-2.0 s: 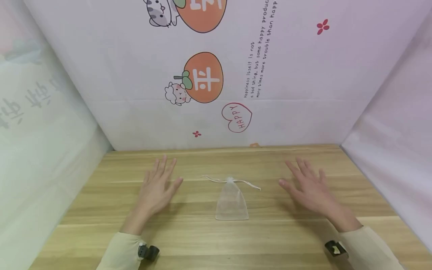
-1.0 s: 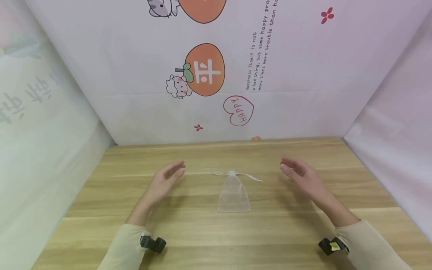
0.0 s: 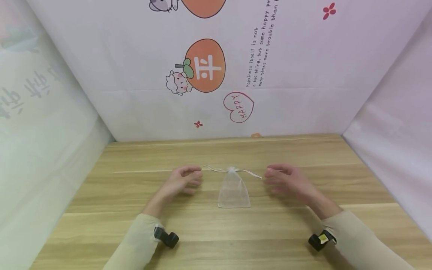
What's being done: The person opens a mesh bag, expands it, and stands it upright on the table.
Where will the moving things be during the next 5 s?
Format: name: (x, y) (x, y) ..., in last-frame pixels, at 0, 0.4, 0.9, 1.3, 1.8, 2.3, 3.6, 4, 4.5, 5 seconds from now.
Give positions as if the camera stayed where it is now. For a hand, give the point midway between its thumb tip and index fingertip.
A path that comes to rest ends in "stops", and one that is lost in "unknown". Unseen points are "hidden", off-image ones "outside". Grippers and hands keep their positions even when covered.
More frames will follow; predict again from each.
white mesh drawstring bag: (234, 190) (234, 190) (234, 190) (234, 190) (234, 190) (235, 190) (235, 177) (232, 178) stops
left hand: (205, 171) (212, 172) (221, 173) (223, 173) (226, 176) (226, 176) (232, 166) stops
right hand: (273, 169) (267, 172) (257, 175) (252, 176) (247, 178) (246, 182) (247, 170) (244, 171) (240, 165) (238, 164)

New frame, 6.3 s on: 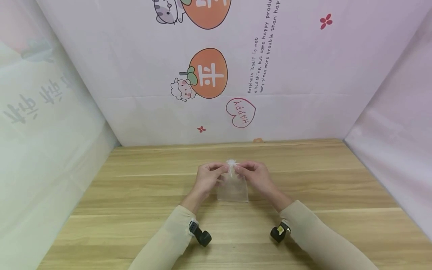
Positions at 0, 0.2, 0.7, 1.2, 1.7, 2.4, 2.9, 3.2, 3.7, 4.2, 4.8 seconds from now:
right hand: (240, 168) (241, 168) (241, 167) (241, 167) (244, 165) (240, 166) (243, 166) (243, 165) (245, 163) stops

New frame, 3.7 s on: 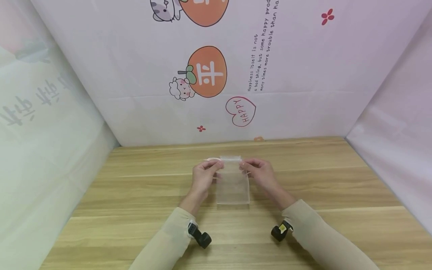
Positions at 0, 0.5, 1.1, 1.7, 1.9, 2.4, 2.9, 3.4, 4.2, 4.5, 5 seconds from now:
left hand: (227, 162) (226, 161) (226, 161) (227, 163) (227, 162) (226, 161) (221, 156) (228, 161) stops
right hand: (245, 163) (245, 162) (245, 161) (246, 164) (247, 164) (254, 154) (247, 158) (246, 160) (247, 162) (248, 164) (244, 164)

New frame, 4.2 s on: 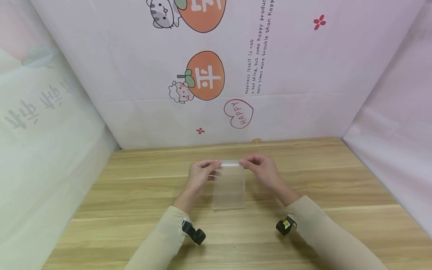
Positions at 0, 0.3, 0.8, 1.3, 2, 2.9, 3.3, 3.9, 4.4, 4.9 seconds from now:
white mesh drawstring bag: (229, 186) (229, 187) (227, 186) (223, 191) (226, 192) (227, 196) (228, 197) stops
left hand: (225, 162) (225, 163) (224, 162) (225, 164) (229, 168) (229, 174) (227, 175) stops
right hand: (245, 162) (246, 164) (242, 164) (243, 171) (244, 173) (240, 175) (242, 176) (245, 174) stops

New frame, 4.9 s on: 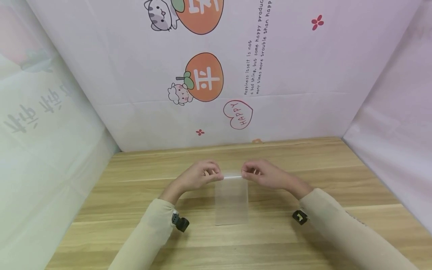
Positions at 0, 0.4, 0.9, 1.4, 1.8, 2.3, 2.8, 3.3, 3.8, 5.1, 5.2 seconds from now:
white mesh drawstring bag: (232, 200) (231, 192) (230, 189) (230, 189) (229, 190) (231, 188) (231, 188) (232, 184) stops
left hand: (225, 179) (226, 174) (224, 163) (221, 165) (221, 165) (220, 165) (220, 166) (222, 164) (219, 162) stops
right hand: (247, 177) (245, 171) (246, 165) (246, 164) (247, 165) (247, 164) (248, 163) (245, 163) (243, 169) (245, 180) (245, 180)

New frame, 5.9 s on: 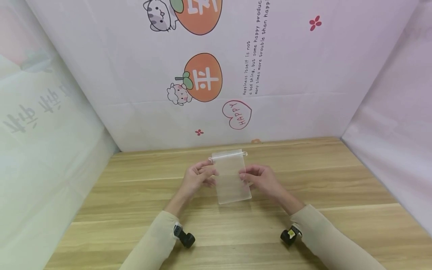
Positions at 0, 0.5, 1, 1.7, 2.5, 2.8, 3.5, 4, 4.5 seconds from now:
left hand: (219, 166) (224, 174) (229, 179) stops
right hand: (243, 175) (244, 173) (243, 173) (244, 174) (253, 167) (252, 172) (247, 181) (246, 183) (248, 179)

